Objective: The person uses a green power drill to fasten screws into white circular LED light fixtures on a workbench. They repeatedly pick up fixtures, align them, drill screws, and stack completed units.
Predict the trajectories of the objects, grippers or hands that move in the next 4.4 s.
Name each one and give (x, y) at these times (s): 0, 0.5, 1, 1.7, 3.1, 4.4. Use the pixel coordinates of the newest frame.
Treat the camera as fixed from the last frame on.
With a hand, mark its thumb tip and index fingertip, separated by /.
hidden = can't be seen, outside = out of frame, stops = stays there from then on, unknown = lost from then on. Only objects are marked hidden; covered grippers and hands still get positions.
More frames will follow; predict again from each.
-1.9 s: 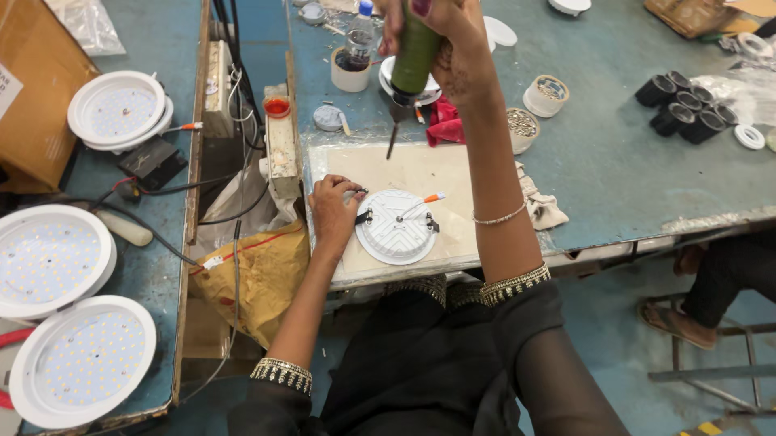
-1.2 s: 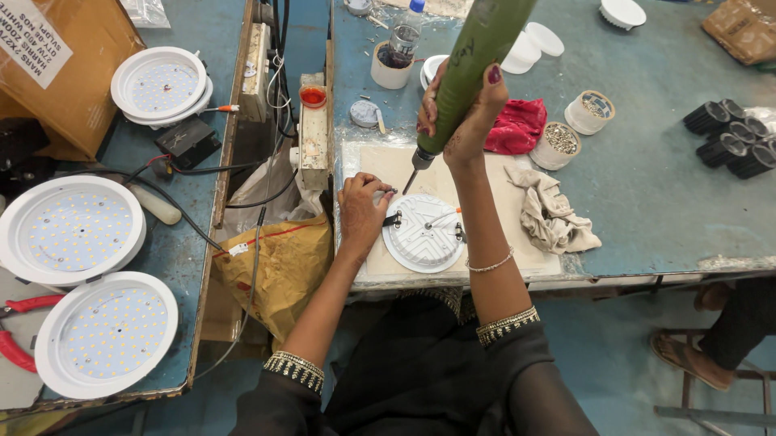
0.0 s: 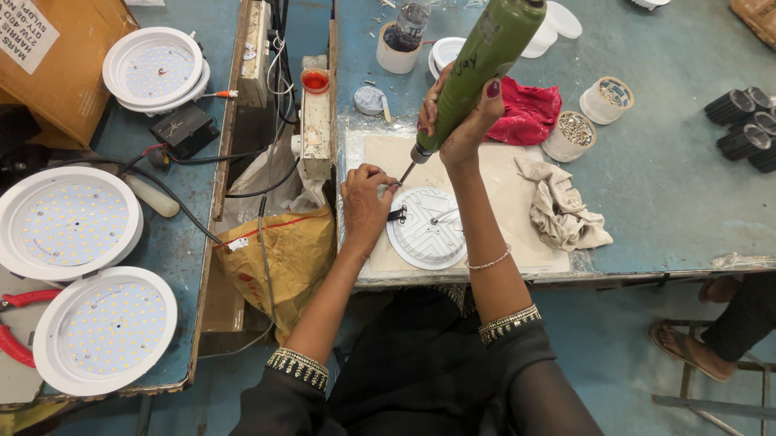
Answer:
green power drill: (478, 67) (470, 67) (431, 96) stops
small black cable clamp: (395, 184) (394, 180) (438, 202) (494, 211) (453, 259) (432, 231)
left hand: (397, 189)/(394, 183) (391, 183)/(389, 179) (430, 209)/(433, 202) (449, 219)/(447, 217) (418, 269)/(431, 252) (418, 271)/(431, 253)
right hand: (503, 82)/(447, 82) (498, 59)/(436, 66) (460, 163)/(468, 136) (500, 214)/(502, 208) (458, 264)/(465, 260) (441, 240)/(439, 236)

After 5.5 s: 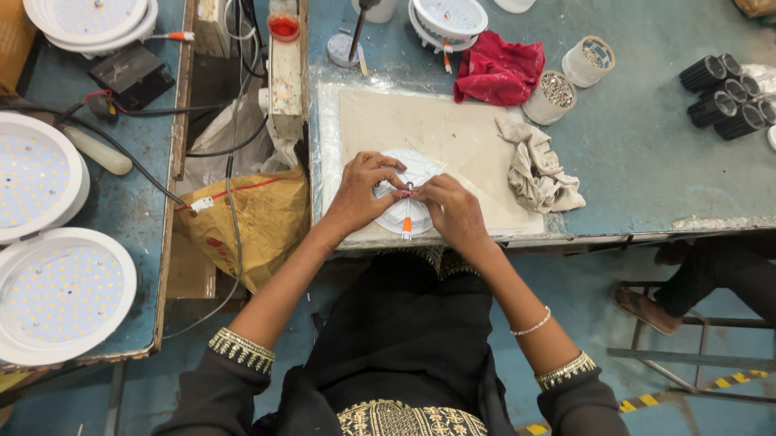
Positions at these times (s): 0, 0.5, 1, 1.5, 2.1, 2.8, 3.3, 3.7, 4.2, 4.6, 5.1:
green power drill: (366, 7) (366, 7) (445, 28) (541, 54) (525, 79) (533, 79) (519, 81) (530, 73) (528, 77) (537, 83) (542, 84)
right hand: (422, 198)/(415, 194) (421, 175)/(420, 162) unknown

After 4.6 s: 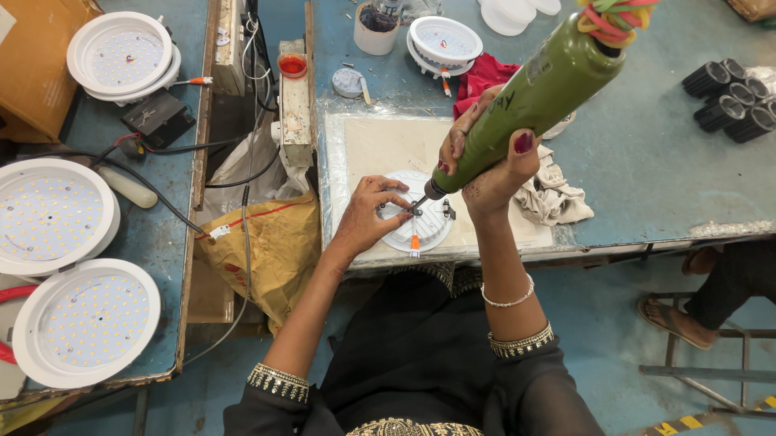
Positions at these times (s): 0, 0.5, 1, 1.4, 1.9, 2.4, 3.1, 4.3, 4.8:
green power drill: (526, 107) (530, 107) (535, 110) (534, 117) (520, 110) (549, 84) (554, 117) (599, 189) (585, 187)
left hand: (408, 219)/(408, 210) (409, 220)/(409, 210) (409, 220)/(410, 210) (409, 218)/(410, 210) (408, 217)/(407, 209) (404, 218)/(404, 212) (393, 213)/(409, 204) (530, 105)/(527, 97) (531, 101)/(521, 89)
right hand: (530, 131)/(484, 110) (525, 135)/(485, 112) (537, 141)/(492, 113) (525, 146)/(495, 118) (516, 134)/(483, 108) (563, 103)/(509, 81) (553, 155)/(505, 146) (639, 239)/(577, 198) (613, 239)/(572, 208)

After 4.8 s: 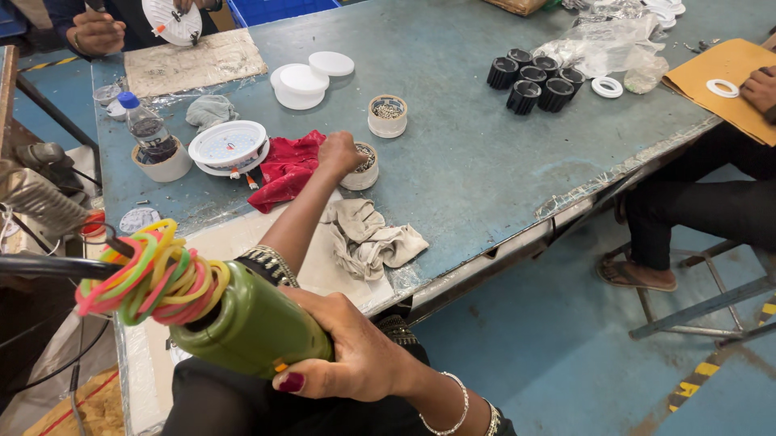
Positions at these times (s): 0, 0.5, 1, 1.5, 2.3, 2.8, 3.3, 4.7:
green power drill: (252, 325) (271, 308) (112, 305) (78, 322) (136, 277) (145, 267) (150, 260) (161, 254)
white round LED fixture with ribbed back: hidden (219, 356) (219, 356) (219, 356) (219, 356) (219, 356) (232, 353) (240, 345)
small metal screw: hidden hidden (232, 378) (213, 375) (229, 346) (137, 413) (153, 405) (152, 401)
left hand: (363, 156)/(350, 149) (272, 221)/(268, 198) (227, 373)/(217, 336) (221, 380)/(199, 338) (221, 362)/(211, 315) (225, 371)/(221, 315) (266, 384)/(211, 308) (265, 370)/(214, 312)
right hand: (279, 386)/(271, 341) (286, 357)/(271, 345) (106, 395)/(132, 323) (74, 390)/(102, 320) (128, 308)/(138, 274) (137, 297)/(146, 267) (145, 292)/(149, 259) (157, 290)/(159, 259)

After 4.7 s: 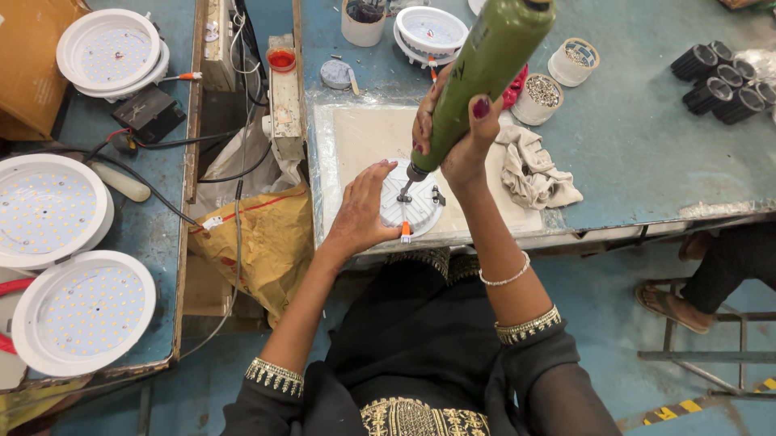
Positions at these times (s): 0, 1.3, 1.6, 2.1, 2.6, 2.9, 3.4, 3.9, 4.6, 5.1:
left hand: (409, 229)/(391, 162) (413, 192)/(407, 155) (434, 179)/(423, 155) (432, 178)/(412, 155) (438, 182)/(409, 157) (397, 196)/(377, 151) (383, 214)/(400, 161) (413, 234)/(390, 169) stops
right hand: (484, 101)/(447, 83) (477, 89)/(433, 83) (473, 91)/(431, 88) (467, 97)/(433, 91) (470, 97)/(436, 91) (478, 99)/(436, 88) (476, 104)/(437, 86) (486, 94)/(436, 89) (492, 108)/(444, 95) (508, 95)/(445, 92)

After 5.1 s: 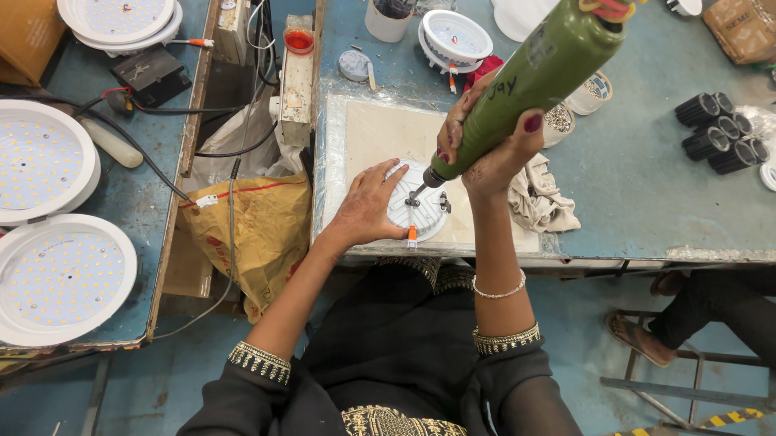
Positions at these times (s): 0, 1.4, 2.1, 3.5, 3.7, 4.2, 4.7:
green power drill: (526, 87) (551, 92) (529, 99) (251, 83) stops
stack of white LED fixtures: hidden (12, 396) (12, 396) outside (13, 423) (220, 381) (530, 217)
left hand: (413, 234)/(403, 166) (410, 231)/(399, 163) (411, 226)/(399, 157) outside/(4, 435) outside outside/(163, 396) (477, 200)/(474, 193)
right hand: (545, 113)/(478, 100) (572, 125)/(507, 106) (558, 132)/(484, 116) outside/(8, 280) (52, 269)/(41, 280) (282, 268)/(249, 279) (576, 202)/(547, 179)

